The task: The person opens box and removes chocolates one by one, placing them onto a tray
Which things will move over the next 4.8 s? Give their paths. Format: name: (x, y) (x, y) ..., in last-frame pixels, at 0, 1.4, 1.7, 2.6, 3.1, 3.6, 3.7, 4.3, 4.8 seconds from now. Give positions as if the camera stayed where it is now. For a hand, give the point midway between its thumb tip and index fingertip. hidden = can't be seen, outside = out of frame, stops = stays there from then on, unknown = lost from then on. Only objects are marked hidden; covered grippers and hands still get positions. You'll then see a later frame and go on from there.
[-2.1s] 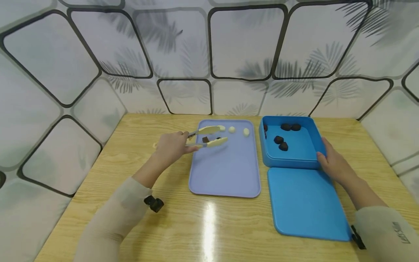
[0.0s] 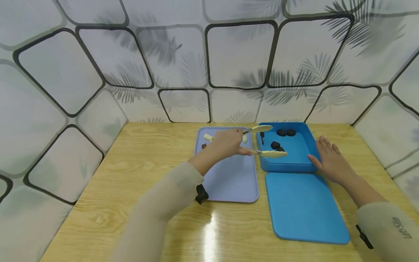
cream-tipped tongs: (254, 141) (263, 135) (264, 137) (263, 135) (254, 134) (237, 133) (232, 134) (212, 141) (211, 145)
faceted dark chocolate: (275, 145) (275, 145) (272, 140) (277, 138) (273, 134) (258, 133) (254, 134) (234, 139) (230, 146)
left hand: (246, 145) (254, 133) (255, 135) (249, 139) (242, 137) (225, 137) (221, 138) (204, 144) (201, 149)

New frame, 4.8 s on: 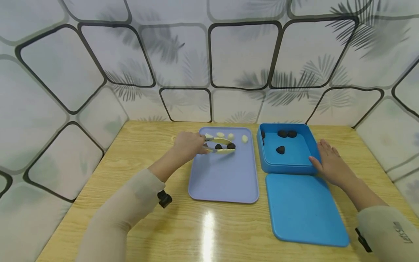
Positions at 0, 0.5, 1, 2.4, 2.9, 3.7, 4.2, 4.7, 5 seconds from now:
cream-tipped tongs: (212, 145) (212, 146) (216, 141) (266, 136) (275, 137) (277, 136) (273, 135) (271, 136) (262, 137)
oval dark chocolate: (282, 133) (282, 133) (282, 133) (282, 133) (282, 133) (282, 133) (286, 134) (290, 136) (285, 137)
left hand: (203, 149) (202, 151) (206, 145) (257, 139) (265, 143) (266, 140) (264, 138) (259, 138) (249, 140)

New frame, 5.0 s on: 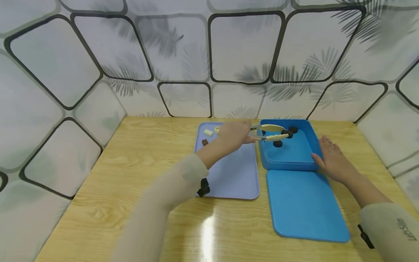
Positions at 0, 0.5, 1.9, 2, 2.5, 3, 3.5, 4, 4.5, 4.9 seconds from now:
cream-tipped tongs: (263, 133) (254, 136) (271, 145) (272, 145) (271, 142) (272, 147) (270, 142) (250, 133) (227, 139) (228, 141)
oval dark chocolate: (287, 134) (278, 158) (278, 158) (278, 158) (278, 158) (283, 155) (285, 149) (270, 138) (246, 143) (245, 145)
left hand: (251, 136) (240, 140) (263, 139) (263, 139) (259, 137) (262, 143) (257, 140) (236, 132) (215, 140) (216, 142)

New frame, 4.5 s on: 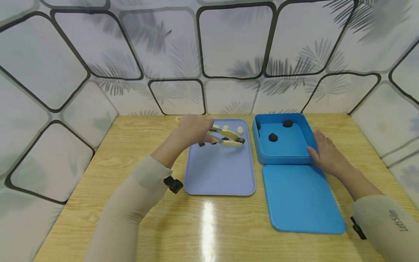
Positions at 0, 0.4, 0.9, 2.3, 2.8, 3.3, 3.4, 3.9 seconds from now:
cream-tipped tongs: (221, 136) (222, 138) (220, 140) (218, 141) (219, 134) (230, 127) (235, 126) (243, 120)
left hand: (208, 138) (210, 140) (209, 142) (207, 147) (210, 143) (219, 133) (223, 131) (233, 126)

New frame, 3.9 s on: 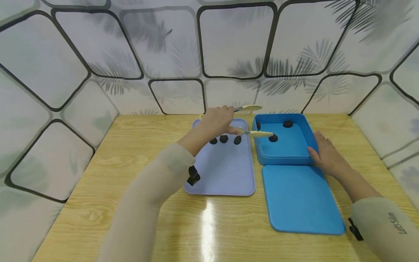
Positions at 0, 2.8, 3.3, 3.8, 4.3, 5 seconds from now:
cream-tipped tongs: (244, 121) (270, 105) (266, 103) (262, 102) (258, 101) (258, 105)
left hand: (233, 126) (266, 116) unknown

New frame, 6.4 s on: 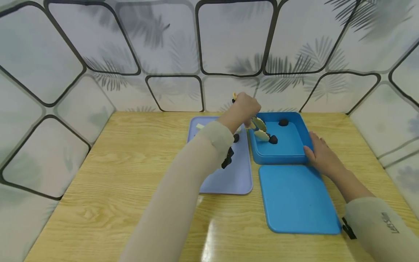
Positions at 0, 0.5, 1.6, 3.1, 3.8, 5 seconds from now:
cream-tipped tongs: (255, 125) (255, 126) (235, 127) (175, 149) (177, 153) (184, 148)
rectangular brown chocolate: (268, 134) (270, 135) (263, 134) (205, 154) (204, 152) (201, 153)
left hand: (247, 120) (245, 122) (223, 129) (166, 152) (167, 156) (176, 150)

